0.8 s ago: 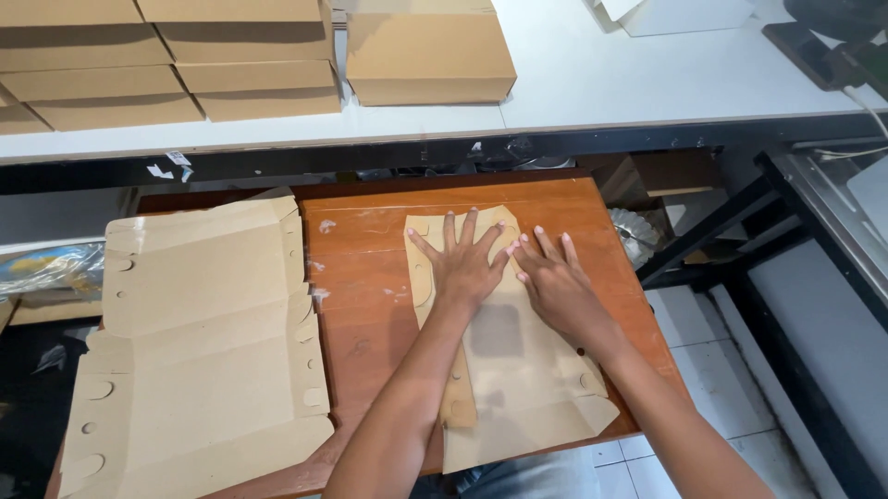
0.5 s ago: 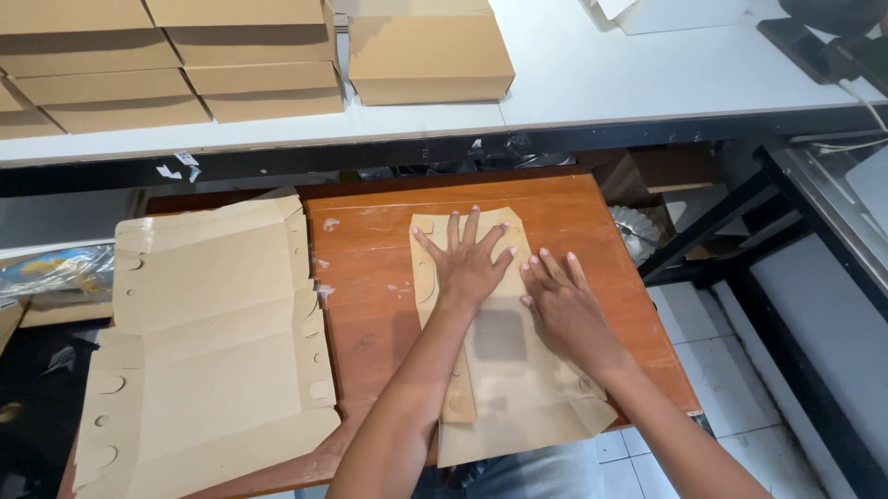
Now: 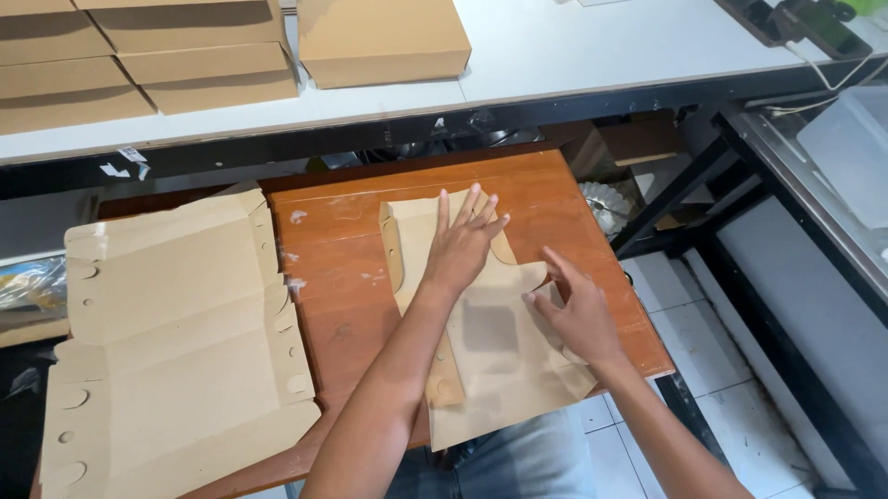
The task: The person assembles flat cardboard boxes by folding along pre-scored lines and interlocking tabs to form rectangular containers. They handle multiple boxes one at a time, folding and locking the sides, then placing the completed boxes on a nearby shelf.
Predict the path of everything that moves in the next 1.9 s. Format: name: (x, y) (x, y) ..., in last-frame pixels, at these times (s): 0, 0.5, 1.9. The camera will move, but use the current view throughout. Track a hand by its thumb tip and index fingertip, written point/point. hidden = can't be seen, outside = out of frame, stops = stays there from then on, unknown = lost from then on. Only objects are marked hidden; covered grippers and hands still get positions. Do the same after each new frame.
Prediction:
flat brown cardboard box blank: (484, 316) (475, 315) (456, 308)
left hand: (489, 234)/(509, 221) (514, 262)/(508, 221) (517, 298)/(524, 251)
right hand: (531, 300)/(543, 247) (504, 320)/(497, 283) (507, 333)/(512, 297)

